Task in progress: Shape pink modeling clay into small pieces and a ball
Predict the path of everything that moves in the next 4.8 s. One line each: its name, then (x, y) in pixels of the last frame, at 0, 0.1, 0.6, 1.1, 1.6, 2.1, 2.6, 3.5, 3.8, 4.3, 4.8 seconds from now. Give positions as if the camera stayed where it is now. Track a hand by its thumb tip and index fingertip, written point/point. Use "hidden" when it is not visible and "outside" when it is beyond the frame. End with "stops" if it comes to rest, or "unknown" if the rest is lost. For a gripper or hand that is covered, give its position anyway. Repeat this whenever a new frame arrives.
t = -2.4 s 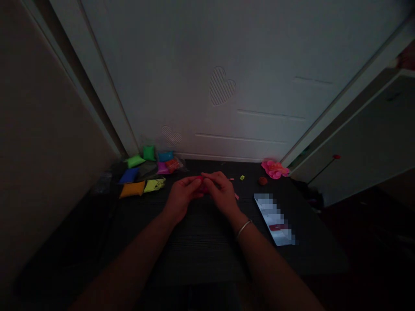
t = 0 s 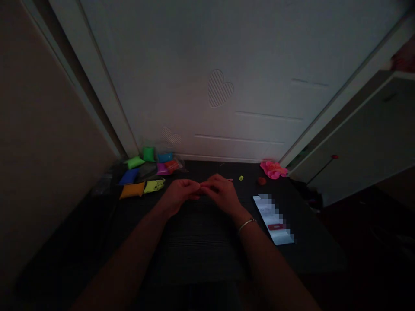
small pink clay piece: (200, 186) (201, 186) (202, 169) (200, 177) (215, 171) hidden hidden hidden hidden hidden hidden
left hand: (201, 186)/(202, 188) (200, 185)/(201, 188) (187, 174)/(186, 170) (197, 178)/(198, 176) (184, 174)/(185, 175) (196, 184)/(197, 186) (200, 188)/(202, 188) (197, 184)/(200, 178) (200, 194)/(204, 184) (199, 189)/(202, 183) (195, 184)/(200, 178)
right hand: (202, 189)/(199, 187) (205, 186)/(203, 187) (221, 171)/(216, 166) (206, 183)/(202, 179) (217, 173)/(213, 169) (215, 202)/(216, 204) (223, 198)/(220, 194) (224, 196)/(221, 192) (225, 197)/(222, 196) (211, 214)/(212, 199) (211, 217)/(212, 200)

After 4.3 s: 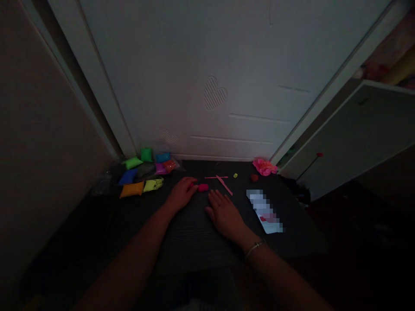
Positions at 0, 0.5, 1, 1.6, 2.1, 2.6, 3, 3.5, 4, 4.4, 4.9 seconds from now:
left hand: (197, 186)/(199, 181) (193, 182)/(197, 176) stops
right hand: (209, 209)/(209, 196) (208, 211)/(209, 196) (216, 217)/(214, 202) (229, 213)/(223, 202) (230, 211)/(225, 199) (236, 218)/(232, 215) (222, 211)/(218, 210) (219, 205)/(215, 203) (219, 202)/(223, 205) (221, 201)/(224, 204) (222, 205)/(220, 203)

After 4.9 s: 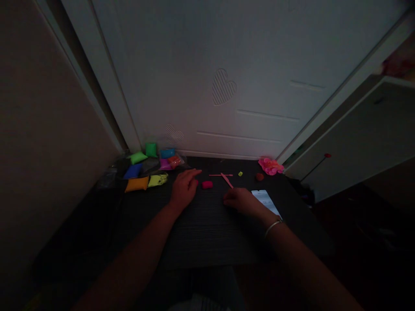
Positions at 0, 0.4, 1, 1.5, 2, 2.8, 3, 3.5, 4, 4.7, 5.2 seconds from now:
left hand: (194, 178)/(202, 171) (214, 187)/(216, 189) (212, 188)/(214, 189) (193, 169)/(193, 168) (200, 187)/(200, 179) (198, 182)/(197, 176) (199, 181)/(198, 176) (190, 172)/(193, 170) (192, 172)/(196, 168) (193, 174)/(193, 176) (195, 175)/(195, 175)
right hand: (226, 202)/(224, 201) (217, 189)/(216, 186) (212, 191)/(208, 185) (219, 185)/(218, 184) (220, 191)/(218, 185) (221, 186)/(220, 188) (221, 185)/(221, 188) (222, 185)/(221, 187) (204, 181)/(202, 175) (214, 180)/(213, 176) (211, 181)/(209, 177)

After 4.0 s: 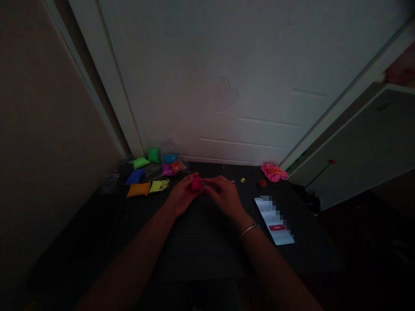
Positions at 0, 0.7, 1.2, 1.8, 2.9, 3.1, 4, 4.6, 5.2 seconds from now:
larger pink clay lump: (197, 183) (194, 187) (198, 187) (197, 186) (200, 192) (200, 193) (200, 195) (201, 194) (196, 187)
left hand: (195, 178)/(198, 174) (195, 181)/(196, 182) (197, 181)/(197, 181) (195, 180)/(195, 180) (208, 189)/(202, 187) (208, 191)/(201, 187) (208, 195)/(201, 189) (210, 194)/(210, 189) (197, 179)/(198, 179)
right hand: (207, 187)/(205, 182) (217, 186)/(216, 182) (213, 187)/(211, 183) (209, 198)/(207, 197) (208, 194)/(205, 189) (207, 195)/(204, 193) (208, 198)/(204, 195) (212, 189)/(211, 186) (207, 195)/(206, 193)

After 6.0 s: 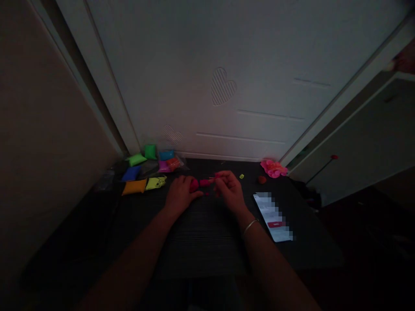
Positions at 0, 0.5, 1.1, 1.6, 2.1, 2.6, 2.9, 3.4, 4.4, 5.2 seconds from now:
small pink clay piece: (216, 176) (208, 180) (206, 183) (205, 183) (206, 182) (206, 182) (205, 185) hidden hidden (205, 188)
left hand: (201, 193)/(196, 182) (205, 183)/(208, 177) (207, 184)/(209, 185) (205, 183)/(207, 187) (208, 186)/(208, 183) (207, 184)/(207, 185) (207, 186)/(209, 185) (209, 189)/(211, 188) (208, 189)/(209, 188) (206, 185)/(206, 186)
right hand: (216, 179)/(216, 177) (209, 185)/(210, 183) (207, 188)/(204, 183) (208, 188)/(204, 183) (209, 185)/(207, 184) (209, 186)/(204, 181) (207, 189)/(203, 183) stops

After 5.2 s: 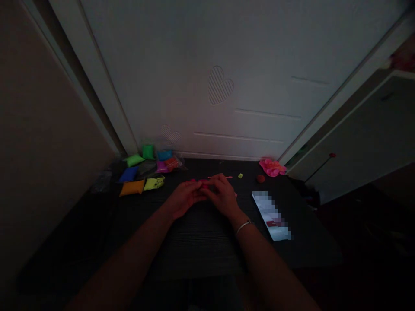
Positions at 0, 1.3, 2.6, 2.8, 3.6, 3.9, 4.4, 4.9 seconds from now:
right hand: (203, 190)/(202, 184) (203, 192)/(201, 185) (204, 188)/(202, 179) (206, 185)/(204, 180) (204, 186)/(204, 184) (204, 184)/(203, 184) (207, 182)/(205, 185) (209, 180)/(205, 185)

